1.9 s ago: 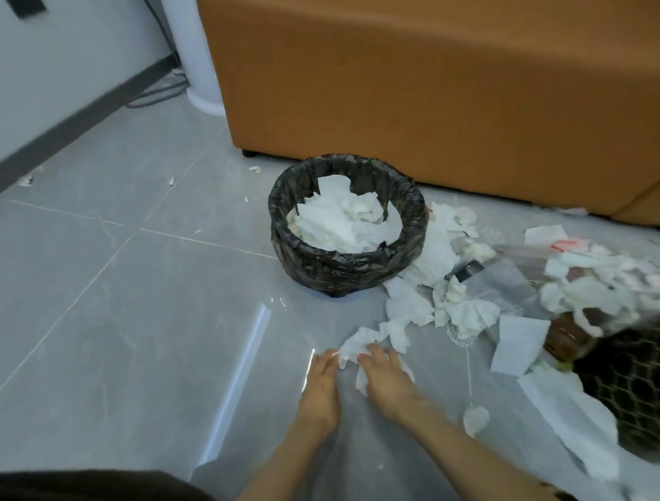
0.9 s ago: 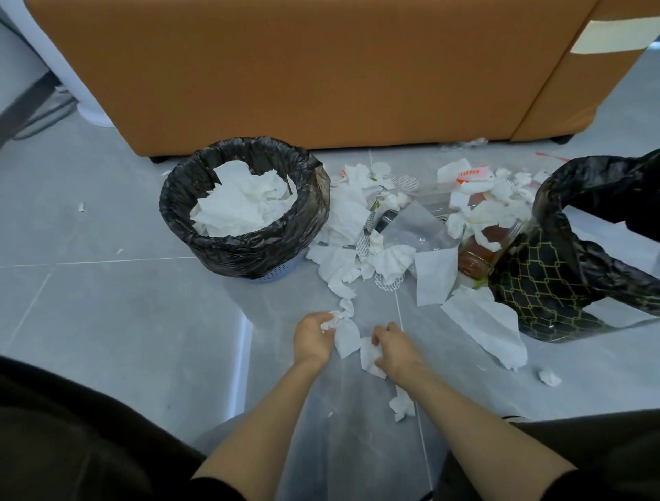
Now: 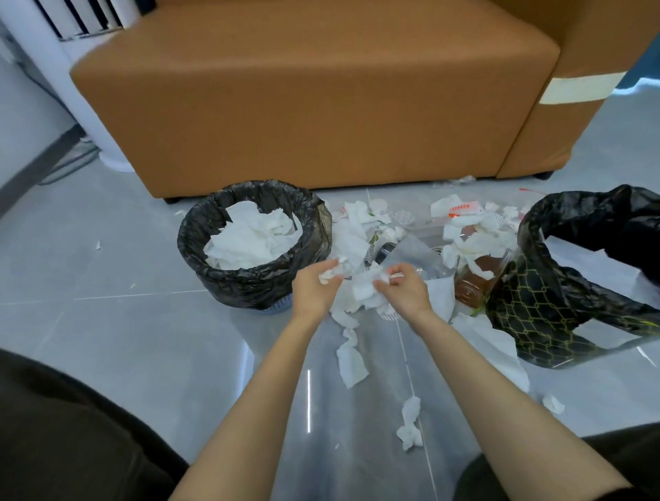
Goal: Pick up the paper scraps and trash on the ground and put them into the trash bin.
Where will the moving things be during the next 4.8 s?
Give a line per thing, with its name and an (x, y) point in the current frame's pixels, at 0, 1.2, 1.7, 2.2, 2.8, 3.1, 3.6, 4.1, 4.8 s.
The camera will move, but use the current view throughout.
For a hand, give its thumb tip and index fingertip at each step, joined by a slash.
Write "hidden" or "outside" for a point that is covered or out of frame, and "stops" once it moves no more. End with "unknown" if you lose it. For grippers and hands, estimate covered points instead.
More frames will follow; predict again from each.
folded white tissue scrap: (352, 364) (352, 364) (355, 363) (354, 382) (334, 384) (328, 376) (309, 287) (232, 200) hidden
small twisted white tissue: (409, 425) (409, 425) (411, 430) (380, 364) (338, 335) (333, 350) (362, 265) (282, 159) hidden
ragged white tissue: (344, 303) (344, 303) (344, 303) (344, 303) (339, 296) (335, 323) (348, 265) (279, 181) hidden
left hand: (340, 275)/(335, 260) (322, 275)/(326, 259) (353, 372)/(352, 346) (344, 384)/(342, 360) (326, 379)/(325, 374) (319, 374)/(316, 378) (307, 295)/(308, 305) (234, 206)/(239, 209) (257, 230)/(251, 208)
right hand: (376, 282)/(385, 275) (372, 331)/(371, 322) (411, 440)/(403, 406) (386, 364)/(386, 358) (343, 336)/(341, 312) (342, 345)/(343, 341) (359, 266)/(362, 267) (289, 169)/(292, 172) (311, 223)/(305, 210)

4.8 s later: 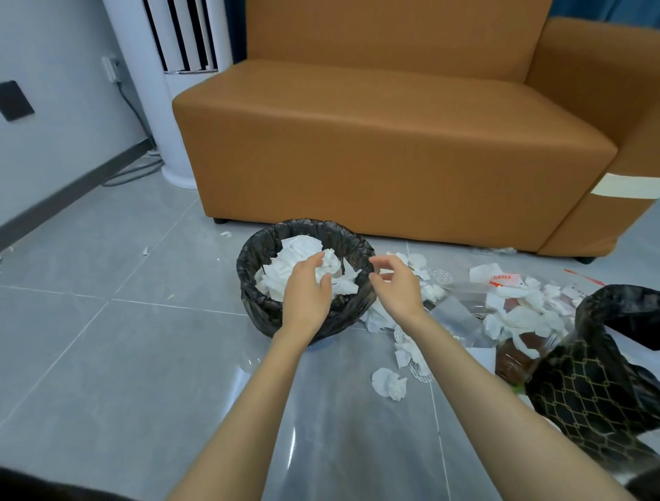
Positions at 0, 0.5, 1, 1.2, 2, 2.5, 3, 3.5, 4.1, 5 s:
round white tissue wad: (389, 383) (389, 383) (401, 380) (401, 383) (398, 391) (395, 402) (378, 255) (302, 257) hidden hidden
long white paper towel: (533, 434) (533, 434) (538, 439) (537, 453) (455, 404) (445, 353) (436, 231) (338, 251) hidden hidden
crumpled white tissue: (409, 353) (409, 353) (409, 353) (409, 353) (409, 353) (409, 353) (409, 353) (409, 353) (409, 353) (433, 344)
left hand: (326, 271)/(321, 249) (397, 344)/(399, 324) (405, 381)/(403, 359) (405, 384)/(404, 360) (398, 390)/(395, 370) (398, 397)/(392, 393) (387, 262)/(378, 260) (312, 263)/(291, 244) (379, 286)/(360, 261) (372, 304)/(397, 279)
right hand: (375, 272)/(369, 259) (458, 367)/(456, 356) (488, 415)/(515, 397) (491, 429)/(523, 414) (446, 383)/(450, 382) (456, 349)/(462, 347) (446, 235)/(452, 225) (352, 255)/(344, 253) (412, 304)/(408, 296) (409, 364)/(406, 341)

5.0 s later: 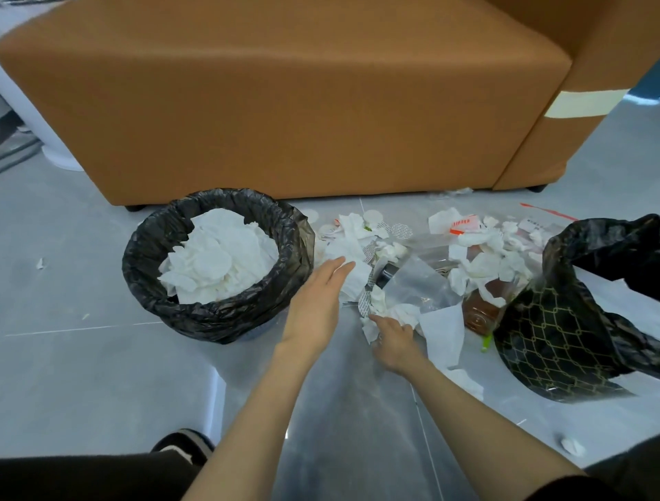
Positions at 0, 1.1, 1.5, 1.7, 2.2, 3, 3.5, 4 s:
large wrinkled white tissue: (351, 267) (362, 318) (370, 281) (359, 235) (226, 209) hidden hidden hidden
crumpled white tissue: (400, 315) (401, 343) (398, 350) (403, 353) hidden hidden hidden hidden
left hand: (325, 292)/(350, 256) (337, 321)/(348, 311) (360, 281)/(366, 278) (353, 241)/(353, 253) (213, 224)/(223, 231) (252, 267)/(254, 254) (248, 303)/(256, 277) (249, 266)/(255, 249)
right hand: (377, 341)/(372, 315) (365, 381)/(354, 377) (384, 344)/(384, 342) (388, 293)/(390, 291) (268, 229)/(255, 215) (294, 279)/(273, 250) (292, 285)/(276, 262) (316, 278)/(301, 254)

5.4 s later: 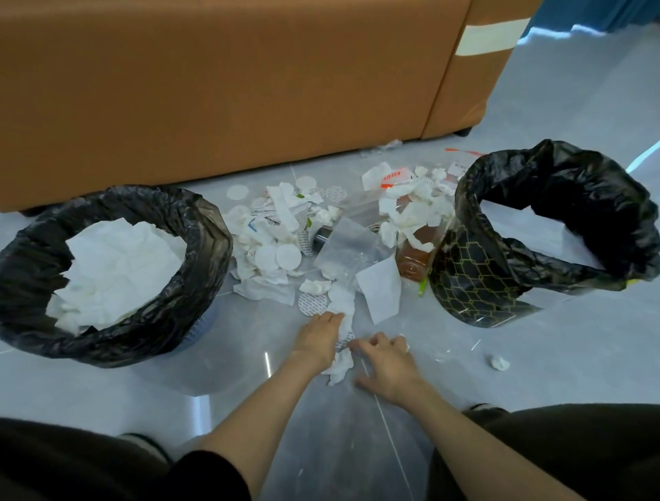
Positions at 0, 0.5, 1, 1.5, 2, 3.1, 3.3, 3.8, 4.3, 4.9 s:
round bin with black liner: (113, 276) (113, 276) (113, 276) (113, 276) (113, 276) (57, 288) (59, 286) (68, 286) stops
crumpled white tissue: (341, 307) (321, 336) (309, 292) (146, 210) hidden hidden hidden hidden hidden hidden
small white tissue wad: (338, 366) (324, 389) (336, 379) (266, 245) hidden hidden hidden hidden hidden hidden
thin white tissue sheet: (265, 290) (265, 290) (265, 290) (265, 290) (265, 290) (265, 290) (265, 290) (269, 305) (274, 317) (270, 321)
round mesh-patterned pad: (344, 340) (344, 340) (344, 340) (344, 340) (344, 340) (344, 340) (344, 340) (344, 340) (344, 340) (314, 351)
left hand: (331, 346)/(341, 307) (311, 346)/(317, 326) (303, 303)/(305, 287) (157, 229)/(159, 203) (64, 281)/(60, 231) (127, 280)/(130, 237) (125, 277)/(122, 234) (245, 319)/(246, 269) (237, 313)/(255, 305) (224, 321)/(248, 309)
right hand: (355, 374)/(350, 341) (323, 385)/(334, 368) (349, 368)/(351, 364) (246, 246)/(254, 247) (135, 263)/(117, 210) (276, 299)/(267, 285) (271, 303)/(264, 292) (275, 297)/(262, 299) (318, 331)/(309, 315) (314, 365)/(319, 336)

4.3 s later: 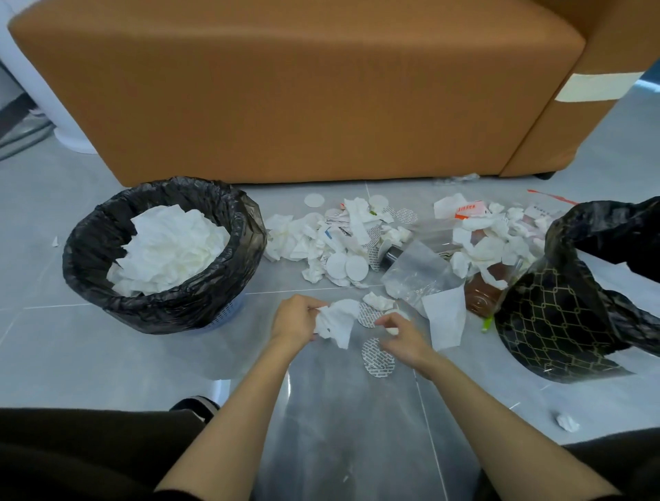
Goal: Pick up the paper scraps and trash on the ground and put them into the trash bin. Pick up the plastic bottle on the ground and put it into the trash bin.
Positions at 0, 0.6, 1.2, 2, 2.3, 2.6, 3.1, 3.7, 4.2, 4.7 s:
thin white tissue sheet: (336, 321) (332, 325) (298, 256) (217, 223) (212, 212) stops
round mesh-patterned pad: (378, 357) (374, 363) (340, 288) (216, 242) stops
translucent plastic bag: (420, 274) (420, 274) (420, 274) (420, 274) (420, 274) (420, 274) (421, 273) (425, 278) (410, 206) (467, 238)
rectangular white tissue sheet: (445, 316) (445, 316) (445, 316) (445, 316) (445, 316) (445, 316) (448, 306) (442, 315) (446, 332) (446, 332)
left hand: (312, 310)/(328, 306) (299, 315)/(319, 308) (257, 252)/(275, 235) (186, 238)/(182, 212) (248, 229)/(247, 202) (323, 252)/(327, 226) (395, 281)/(386, 260) (399, 274)/(412, 268) (395, 207)/(413, 195) (493, 195)/(509, 176)
right hand: (381, 344)/(374, 326) (370, 376)/(379, 349) (352, 287)/(350, 289) (261, 238)/(254, 227) (340, 264)/(333, 254) (407, 293)/(403, 280) (434, 322)/(436, 300) (434, 335)/(436, 317) (456, 252)/(453, 251) (548, 213)/(463, 227)

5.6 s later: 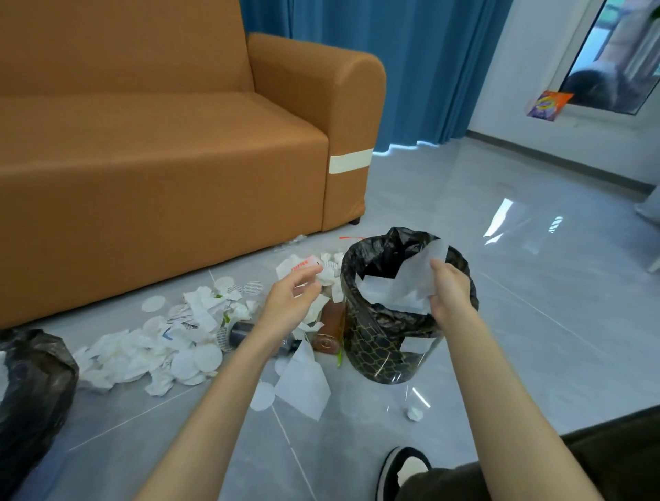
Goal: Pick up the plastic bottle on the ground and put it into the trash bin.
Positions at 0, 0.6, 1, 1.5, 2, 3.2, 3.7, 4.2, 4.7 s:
translucent plastic bag: (418, 277) (410, 289) (410, 289) (410, 289) (410, 289) hidden hidden hidden hidden
rectangular white tissue sheet: (303, 383) (303, 383) (303, 383) (293, 407) (294, 448) (232, 410) (202, 427) outside outside
round white cotton pad: (262, 396) (262, 396) (262, 396) (262, 396) (256, 436) (171, 404) (105, 355) outside outside
tiny crumpled paper scrap: (238, 384) (238, 384) (238, 384) (238, 384) (238, 384) (223, 383) hidden hidden hidden
left hand: (318, 280)/(326, 262) (274, 318)/(278, 304) (243, 386)/(247, 369) (244, 424)/(243, 390) (252, 440)/(248, 413) (157, 418)/(161, 410) (89, 371)/(91, 362) outside outside
right hand: (430, 260)/(439, 271) (333, 280)/(325, 272) (302, 387)/(300, 367) (295, 427)/(295, 400) (302, 436)/(292, 433) (241, 397)/(231, 380) (209, 422)/(207, 407) outside outside

